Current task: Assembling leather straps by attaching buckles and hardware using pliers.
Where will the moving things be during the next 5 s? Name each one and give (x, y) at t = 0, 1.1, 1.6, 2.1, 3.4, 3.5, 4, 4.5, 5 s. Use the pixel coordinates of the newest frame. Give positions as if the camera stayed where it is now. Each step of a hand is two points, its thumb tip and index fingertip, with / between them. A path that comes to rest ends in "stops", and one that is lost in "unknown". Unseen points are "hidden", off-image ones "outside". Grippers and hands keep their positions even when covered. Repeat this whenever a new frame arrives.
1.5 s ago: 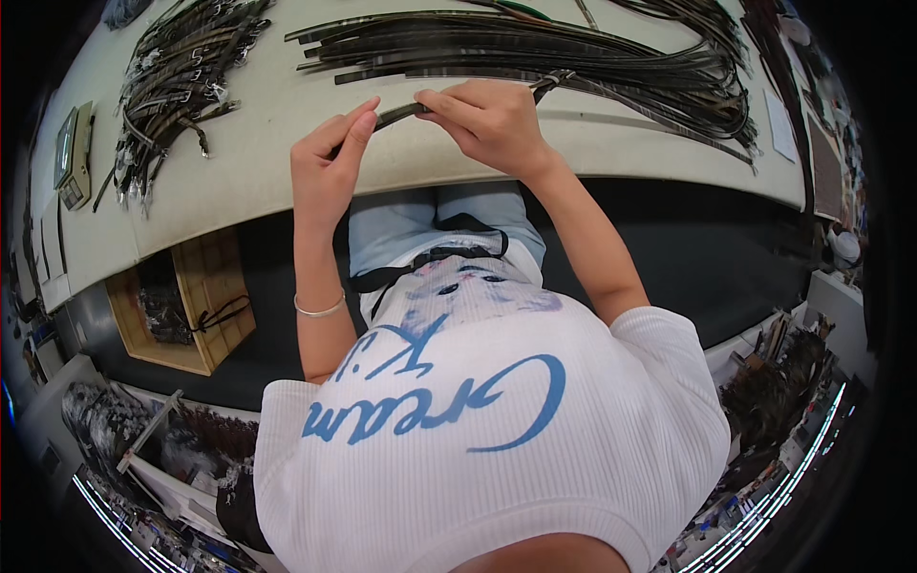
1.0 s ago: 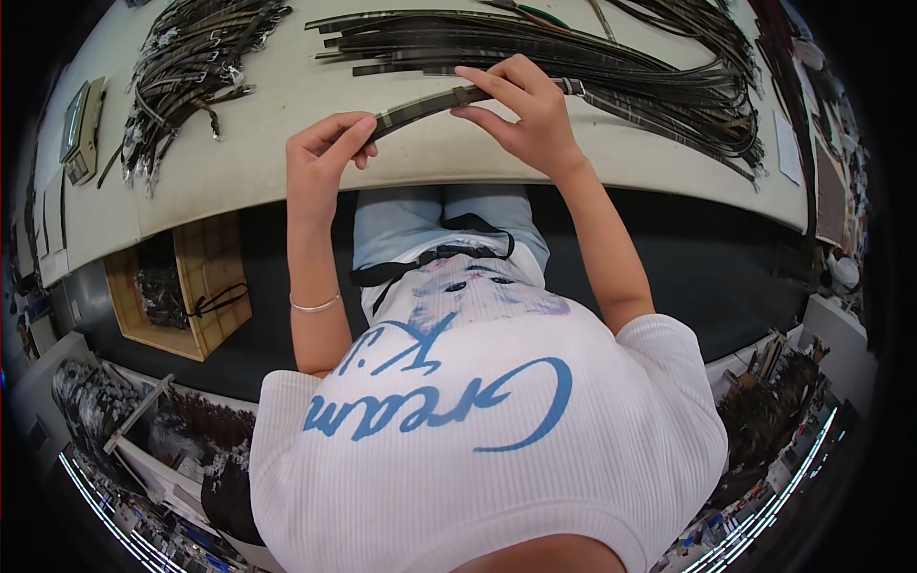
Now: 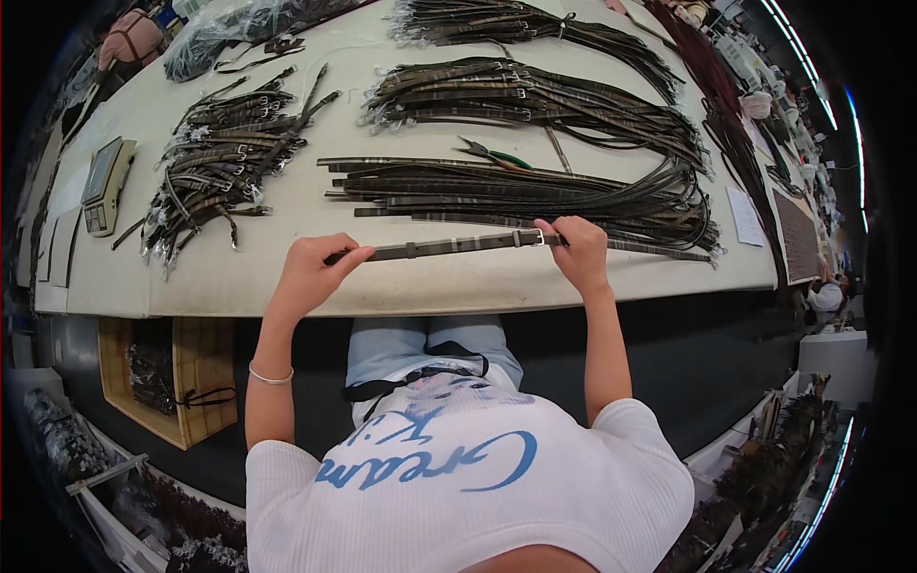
assembled leather strap with buckle: (527, 238) (501, 202) (528, 115) (521, 68) hidden hidden hidden hidden hidden
short leather strap with buckle: (304, 119) (304, 119) (304, 119) (304, 119) (304, 119) (304, 119) (304, 119) (304, 119) (292, 136)
left hand: (362, 250)/(354, 255) (290, 214)/(286, 216) (356, 120)/(353, 125) (421, 79)/(409, 68) (367, 246)/(363, 233) (367, 247)/(364, 234) (286, 223)/(298, 227) (284, 167)/(273, 150) (271, 174)/(267, 162)
right hand: (543, 223)/(565, 237) (723, 220)/(718, 210) (723, 113)/(728, 109) (632, 174)/(634, 167) (493, 236)/(500, 215) stops

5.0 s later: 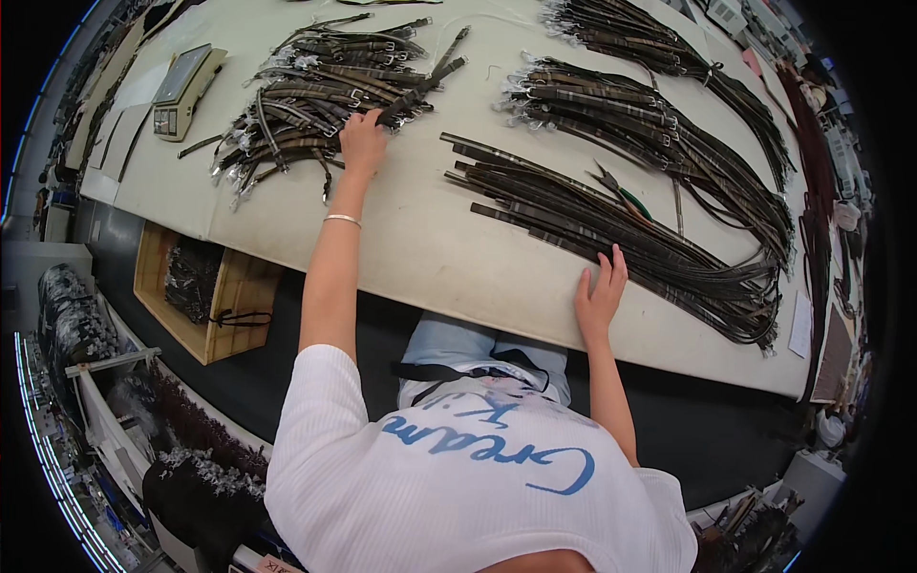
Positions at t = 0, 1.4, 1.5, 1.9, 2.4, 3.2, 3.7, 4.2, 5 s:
short leather strap with buckle: (415, 95) (532, 281) (532, 281) (532, 281) (532, 281) (532, 281) (532, 281) (532, 281) (514, 276)
long dark leather strap: hidden hidden hidden (659, 257) (679, 240) (649, 260) (633, 277) (587, 309) (644, 337)
left hand: (380, 127)/(378, 112) (543, 233)/(554, 217) (569, 229)/(577, 213) (557, 227)/(573, 222) (453, 232)/(480, 226) (273, 216)/(284, 207) (283, 222)/(284, 237) (341, 227)/(331, 244) (537, 281)/(550, 268)

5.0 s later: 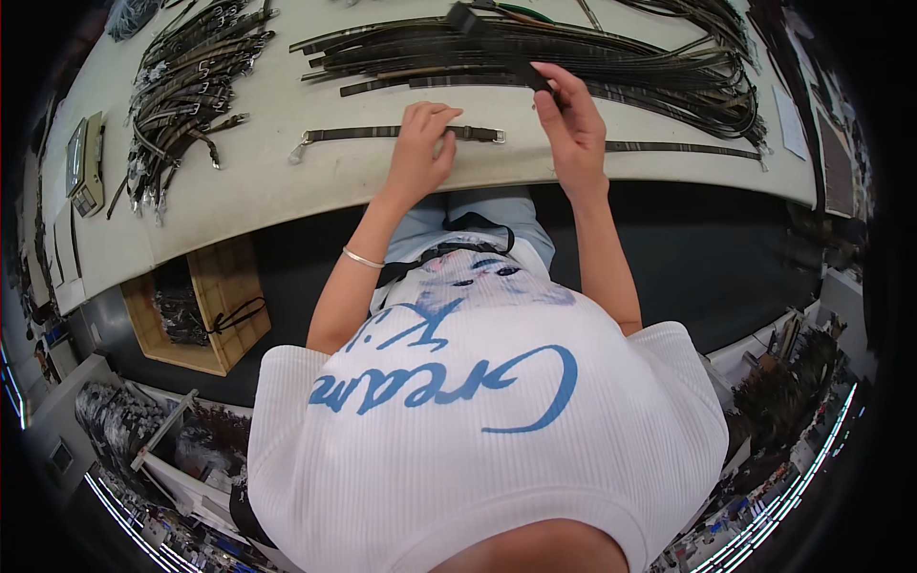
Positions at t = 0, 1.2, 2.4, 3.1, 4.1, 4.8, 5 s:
short leather strap with buckle: (397, 132) (353, 151) (392, 147) (384, 139) (383, 150) (389, 157) (392, 152)
long dark leather strap: (580, 135) (583, 132) (536, 119) (549, 116) stops
left hand: (443, 130)/(450, 111) (417, 115)/(428, 86) (483, 125)/(484, 101) (475, 130)/(477, 109) (476, 122)/(476, 101) stops
right hand: (531, 99)/(527, 69) (497, 113)/(489, 104) (627, 84)/(597, 72) (555, 93)/(535, 91) (502, 109)/(492, 116) (497, 113)/(496, 116) (494, 118)/(496, 116)

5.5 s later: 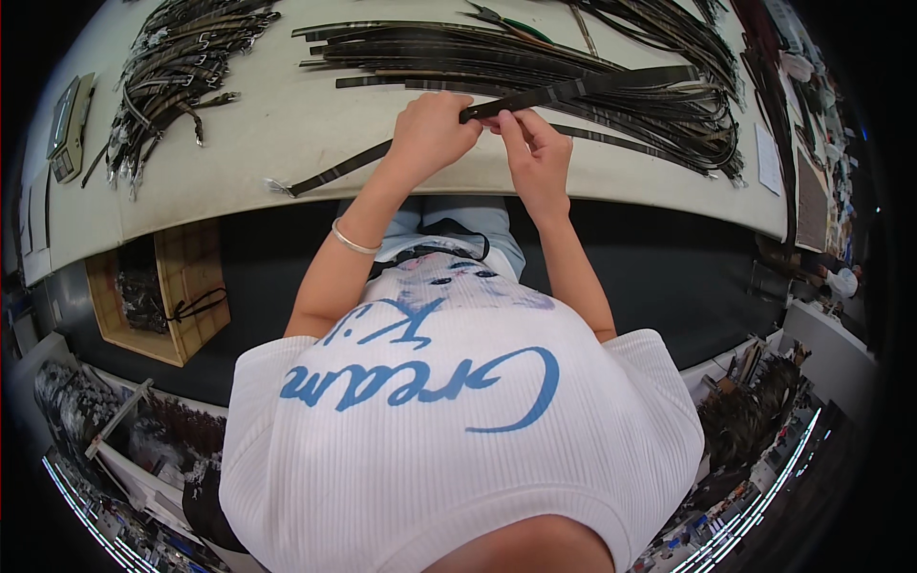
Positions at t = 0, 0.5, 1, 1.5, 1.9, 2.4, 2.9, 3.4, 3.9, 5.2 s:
short leather strap with buckle: (383, 149) (382, 142) (416, 131) (400, 121) (378, 128) (373, 140) (373, 144) (369, 143) (375, 140) (374, 137)
long dark leather strap: (552, 129) (560, 118) (561, 134) (567, 130) (554, 142) (557, 142) (563, 136) (532, 116) (549, 123) (554, 129)
left hand: (469, 122)/(471, 112) (486, 128)/(495, 90) (448, 135)/(445, 125) (318, 162)/(320, 143) (470, 136)/(459, 113) (459, 129)/(456, 111) (456, 131)/(453, 120) (457, 131)/(454, 114) (461, 130)/(458, 110) (458, 130)/(466, 109)
right hand: (499, 120)/(494, 120) (489, 113)/(485, 102) (499, 98)/(504, 117) (518, 92)/(518, 109) (481, 104)/(477, 118) (476, 101)/(469, 113) (434, 89)/(432, 55) (519, 66)/(506, 73) (494, 118)/(498, 122) (471, 118)/(477, 122)

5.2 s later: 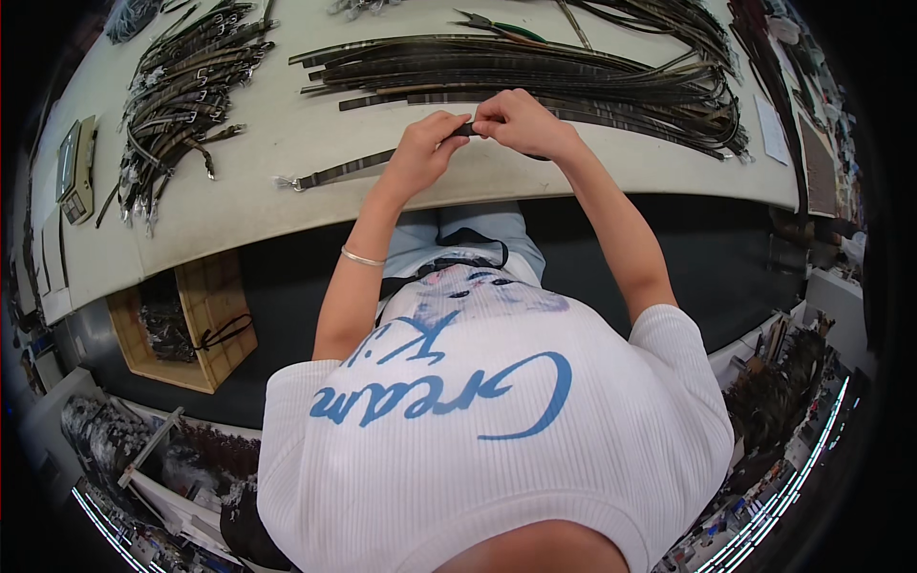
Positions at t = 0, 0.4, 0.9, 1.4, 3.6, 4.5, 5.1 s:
short leather strap with buckle: (384, 156) (382, 161) (376, 167) (367, 170) (370, 133) (407, 135) (404, 135)
long dark leather strap: (559, 129) (559, 130) (556, 131) (557, 129) (555, 118) (599, 139) (590, 124)
left hand: (465, 141)/(471, 119) (463, 142)/(466, 111) (458, 143)/(463, 113) (449, 140)/(450, 115) (436, 122)/(431, 118) (324, 158)/(324, 164) (327, 168)/(325, 172)
right hand: (476, 127)/(483, 131) (480, 121)/(485, 125) (474, 123)/(476, 124) (472, 121)/(482, 122) (452, 134)/(453, 123) (489, 132)/(483, 114) (510, 68)/(509, 54)

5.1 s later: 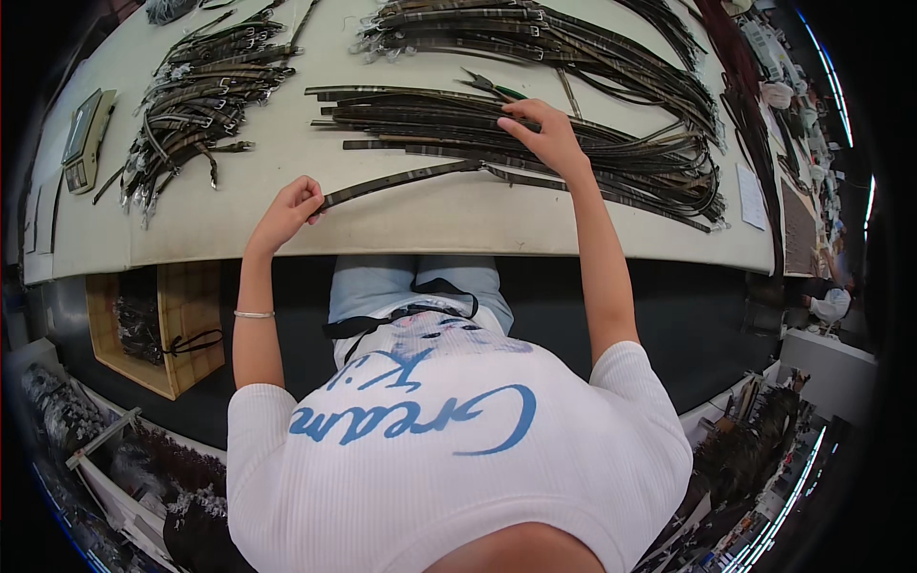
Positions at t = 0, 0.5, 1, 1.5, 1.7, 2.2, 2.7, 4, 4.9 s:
short leather strap with buckle: (398, 179) (374, 172) (368, 171) (386, 188) (393, 193) (397, 202) (404, 200) (411, 193) (408, 190)
long dark leather strap: (570, 188) (533, 167) (525, 172) (540, 187) (545, 192) (539, 179) (549, 196) (579, 207) (554, 183)
green-handled pliers: (497, 90) (501, 85) (489, 100) (426, 173) (420, 183) (414, 201) (424, 199) (447, 191) (520, 93)
left hand: (323, 197)/(320, 201) (330, 200)/(335, 191) (337, 207)/(335, 195) (363, 206)/(360, 192) (368, 209)/(367, 194) (367, 220)/(370, 206) (375, 214)/(377, 201) (378, 207)/(368, 204) (381, 210)/(374, 199)
right hand: (504, 128)/(505, 116) (505, 95)/(518, 95) (499, 121)/(507, 117) (459, 200)/(469, 191) (452, 209)/(462, 200) (431, 226)/(442, 211) (428, 216)/(435, 191) (439, 204)/(458, 186) (432, 154)/(428, 138)

